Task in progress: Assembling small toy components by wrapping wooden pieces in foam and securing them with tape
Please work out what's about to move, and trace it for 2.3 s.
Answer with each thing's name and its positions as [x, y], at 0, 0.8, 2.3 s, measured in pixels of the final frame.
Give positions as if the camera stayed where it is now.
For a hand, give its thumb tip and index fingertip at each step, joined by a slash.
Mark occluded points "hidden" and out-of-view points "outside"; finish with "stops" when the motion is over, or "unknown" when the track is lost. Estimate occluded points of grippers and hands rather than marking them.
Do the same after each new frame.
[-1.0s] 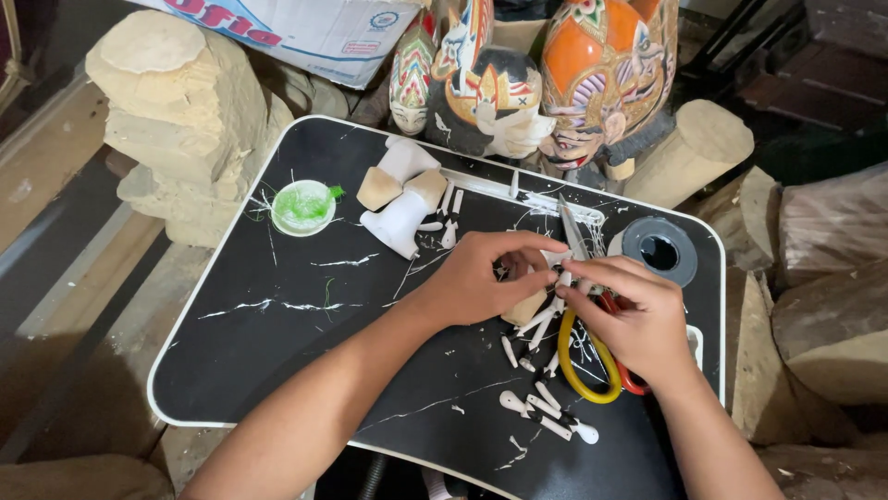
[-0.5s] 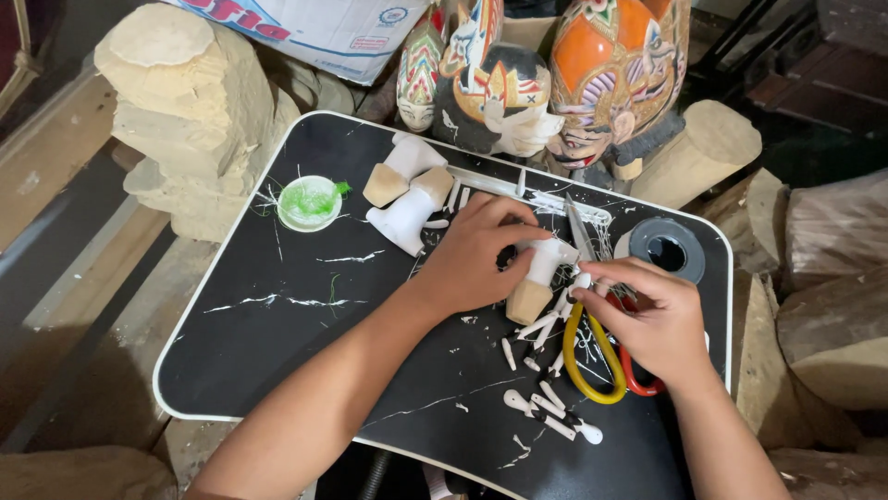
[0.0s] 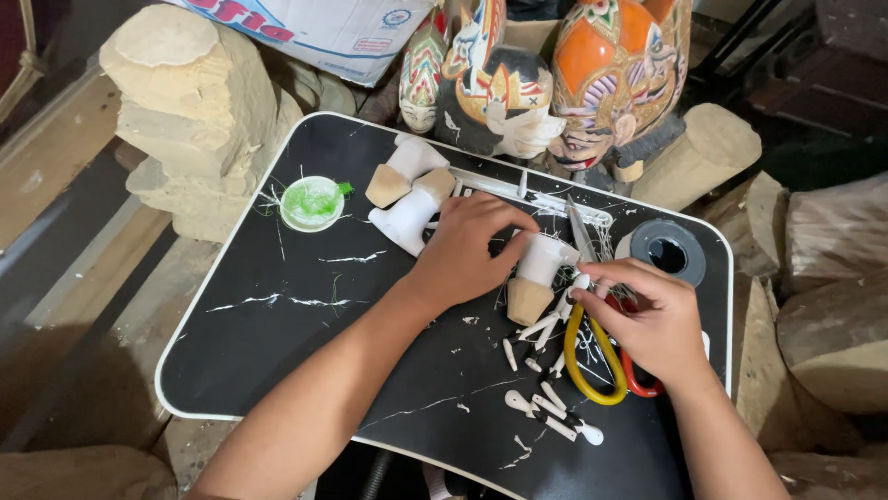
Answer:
left hand: [523, 237]/[537, 229] [473, 178]/[486, 167] [501, 234]/[537, 205]

